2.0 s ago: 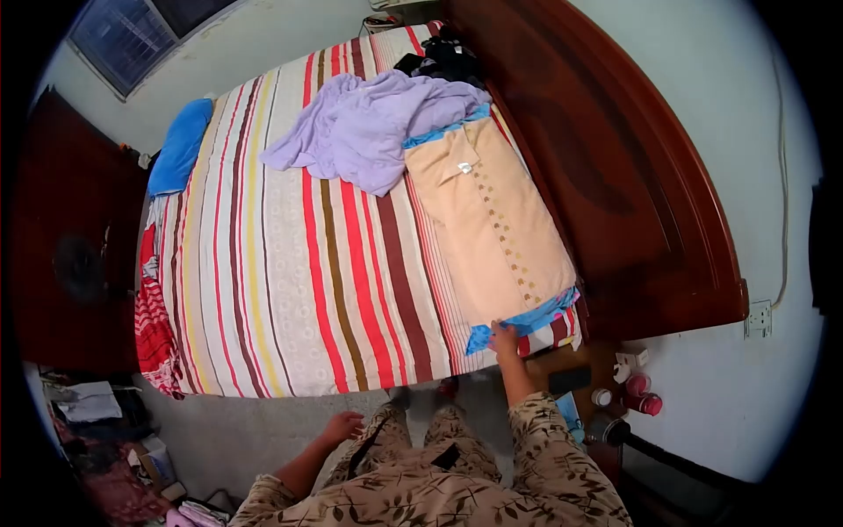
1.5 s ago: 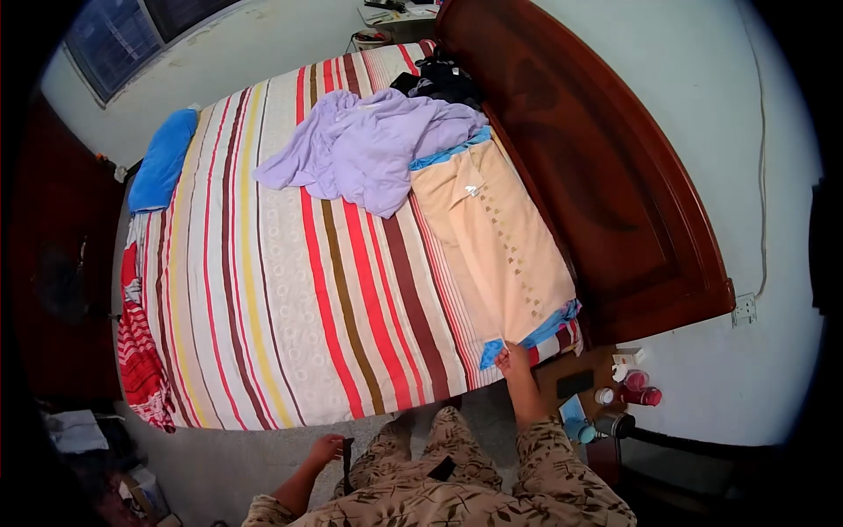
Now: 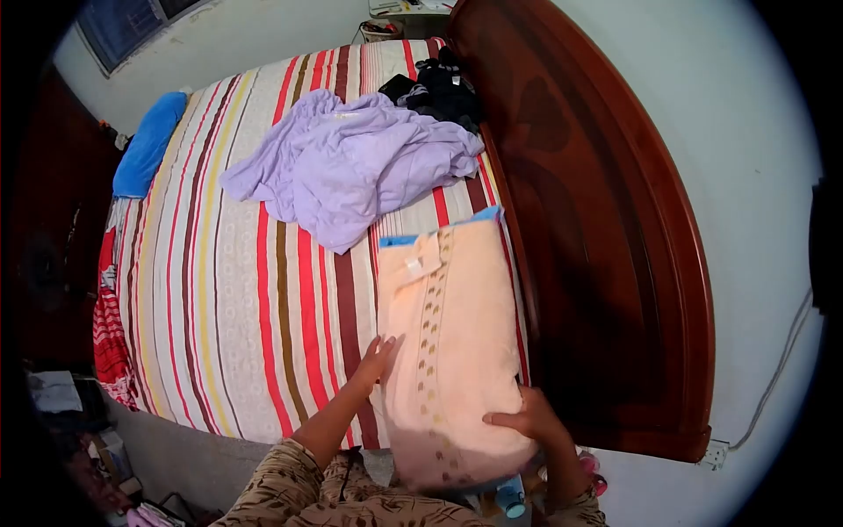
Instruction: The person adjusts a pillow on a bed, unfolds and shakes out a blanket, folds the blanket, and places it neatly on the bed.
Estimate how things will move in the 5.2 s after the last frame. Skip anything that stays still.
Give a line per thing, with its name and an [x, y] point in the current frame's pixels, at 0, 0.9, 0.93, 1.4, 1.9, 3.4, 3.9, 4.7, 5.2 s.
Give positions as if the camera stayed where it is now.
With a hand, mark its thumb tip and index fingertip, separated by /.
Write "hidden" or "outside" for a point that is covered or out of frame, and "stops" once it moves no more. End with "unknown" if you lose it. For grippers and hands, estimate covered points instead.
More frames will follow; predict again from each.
blue pillow with peach towel cover: [448, 349] [425, 382] [426, 383] [436, 384] [470, 300] [460, 287] hidden [467, 314] [464, 294]
left hand: [394, 340]/[380, 340] [337, 323]/[333, 333] [342, 329]/[338, 339] [370, 349]/[380, 352] [396, 261]/[381, 258] [409, 371]/[398, 371] [336, 477]/[357, 419] [378, 315]/[381, 319] [427, 370]/[401, 352]
right hand: [489, 420]/[490, 397] [497, 491]/[498, 459] [497, 492]/[497, 461] [507, 478]/[509, 454] [531, 360]/[533, 347] [509, 356]/[518, 342] [697, 428]/[650, 418] [520, 315]/[530, 303] [499, 339]/[516, 321]

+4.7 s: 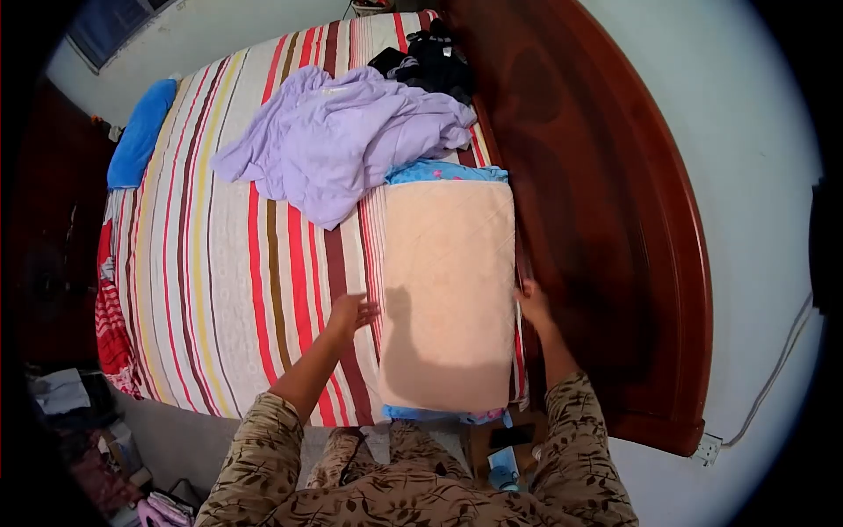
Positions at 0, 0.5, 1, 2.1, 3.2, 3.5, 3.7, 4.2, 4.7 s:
blue pillow with peach towel cover: [448, 292] [451, 281] [447, 270] [442, 291] stops
lilac and white floral blanket: [339, 138] [339, 138] [339, 138] [295, 203] [205, 271] [188, 337] [140, 361] [176, 350] [163, 350]
left hand: [363, 292]/[368, 296] [417, 348]/[392, 328] [367, 308]/[351, 299] [288, 396]/[286, 383] [214, 428]/[217, 427] [192, 387]/[200, 388] [163, 351]/[170, 350] [143, 404]/[146, 396] [169, 469]/[174, 467]
right hand: [512, 292]/[523, 279] [489, 316]/[508, 297] [449, 307]/[470, 268] [415, 257]/[426, 255] [334, 351]/[345, 336] [288, 404]/[292, 386] [217, 477]/[210, 456] [329, 399]/[344, 397] [226, 347]/[256, 328]

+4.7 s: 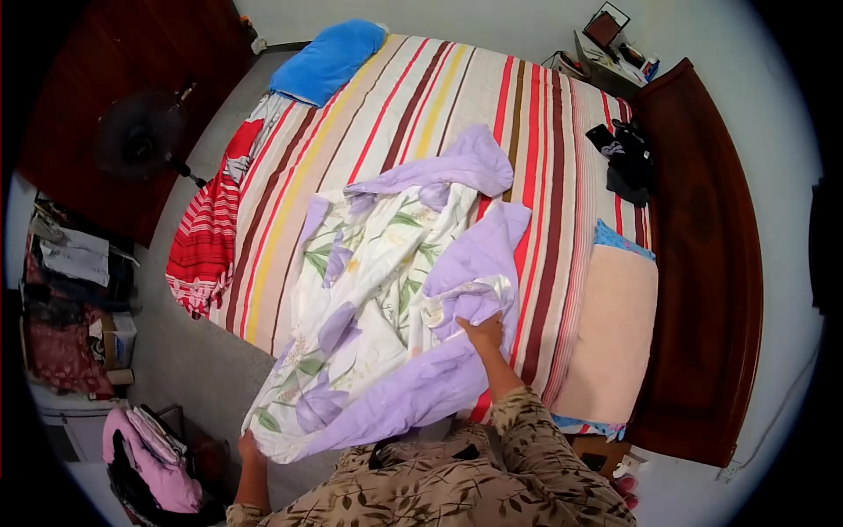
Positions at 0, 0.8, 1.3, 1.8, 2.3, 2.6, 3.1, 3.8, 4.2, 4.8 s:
lilac and white floral blanket: [389, 303] [387, 282] outside [306, 432] [366, 277] [380, 272] [472, 244] [442, 233] [428, 231] [436, 255]
left hand: [248, 428]/[252, 427] [221, 235]/[238, 235] unknown
right hand: [463, 323]/[504, 315] [569, 300]/[575, 291] unknown

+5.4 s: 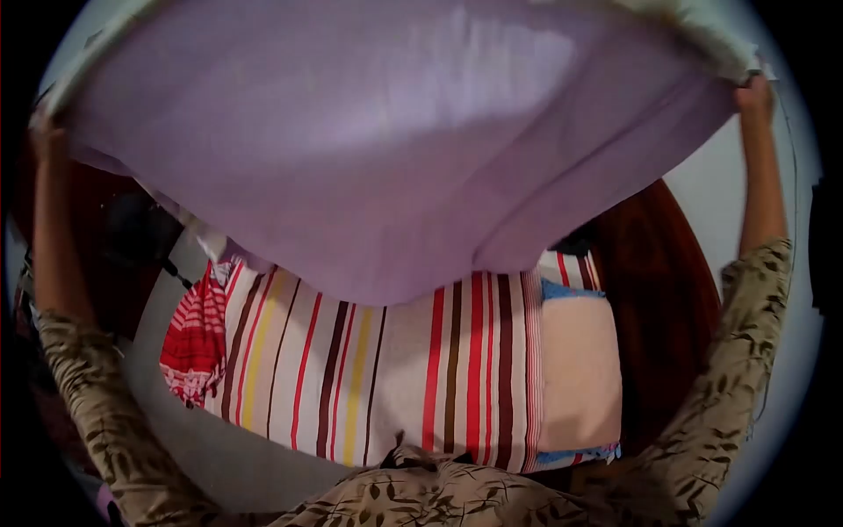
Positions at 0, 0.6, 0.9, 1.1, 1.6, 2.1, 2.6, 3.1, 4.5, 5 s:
lilac and white floral blanket: [395, 138] [358, 247] [381, 348] [400, 321] [384, 306] [385, 304] [388, 302] [394, 297] [398, 280] [383, 182]
right hand: [711, 63]/[698, 58] [777, 180]/[759, 178] [680, 329]/[669, 332] [667, 345]/[650, 349] [543, 404]/[538, 399] [453, 372]/[458, 364] [415, 387]/[415, 388] [399, 368]/[396, 372] [481, 361]/[474, 362] [558, 290]/[553, 283]

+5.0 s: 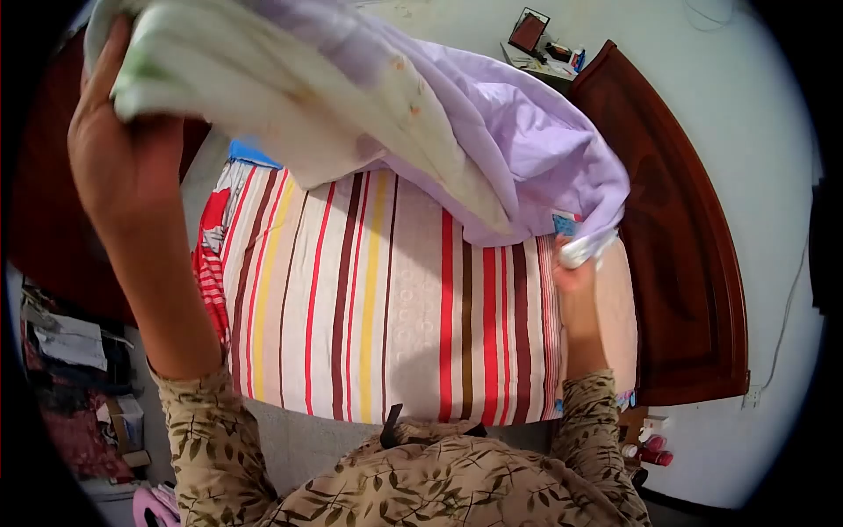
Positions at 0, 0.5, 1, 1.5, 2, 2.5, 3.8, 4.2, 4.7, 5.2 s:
lilac and white floral blanket: [389, 119] [387, 234] [372, 237] [387, 218] [454, 146] [382, 251] [382, 255] [381, 254] [321, 292] [317, 299]
left hand: [109, 60]/[132, 20] [105, 334]/[92, 285] [117, 319]/[92, 254] [93, 155]/[116, 68] [171, 364]/[169, 351] [263, 390]/[240, 363] [364, 336]/[333, 304] [264, 338]/[263, 322] unknown
right hand: [583, 237]/[577, 229] [439, 311]/[433, 317] [341, 378]/[339, 383] [440, 345]/[432, 349] [739, 43]/[706, 9] [309, 332]/[310, 332] [357, 294]/[354, 277] [357, 320]/[352, 303] [400, 334]/[393, 311] [440, 293]/[434, 289]

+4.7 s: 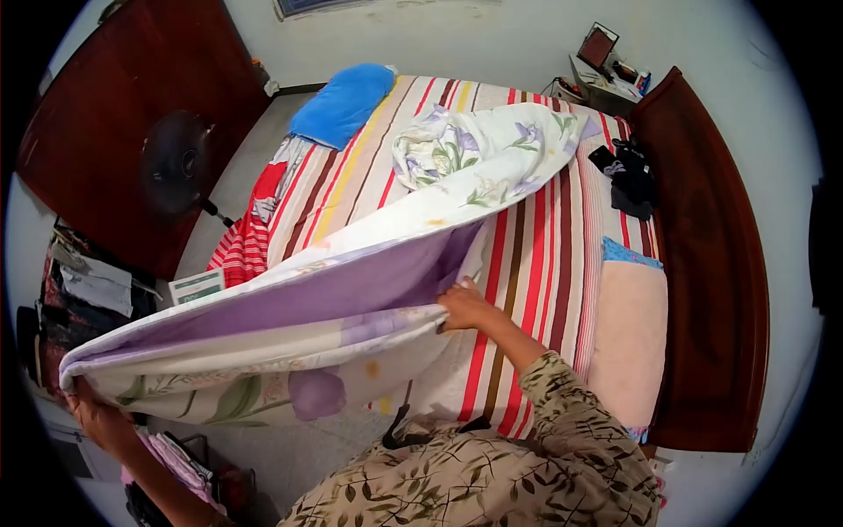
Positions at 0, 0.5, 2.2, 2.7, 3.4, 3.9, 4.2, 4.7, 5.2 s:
lilac and white floral blanket: [375, 277] [370, 283] [331, 267] [335, 153] [459, 237] [485, 239] [470, 244] [424, 297] [418, 316]
left hand: [90, 386]/[73, 363] [88, 405]/[79, 388] [123, 274]/[120, 270] [100, 264]/[97, 257] [368, 310]/[357, 275] [431, 327]/[423, 316] [382, 363]/[356, 356] [169, 347]/[161, 324] [173, 406]/[170, 396]
right hand: [442, 330]/[439, 306] [487, 297]/[481, 291] [611, 105]/[615, 107] [640, 145]/[634, 150] [446, 325]/[443, 314] [459, 331]/[468, 305] [459, 271]/[473, 255] [525, 326]/[519, 326] [532, 207]/[532, 203]

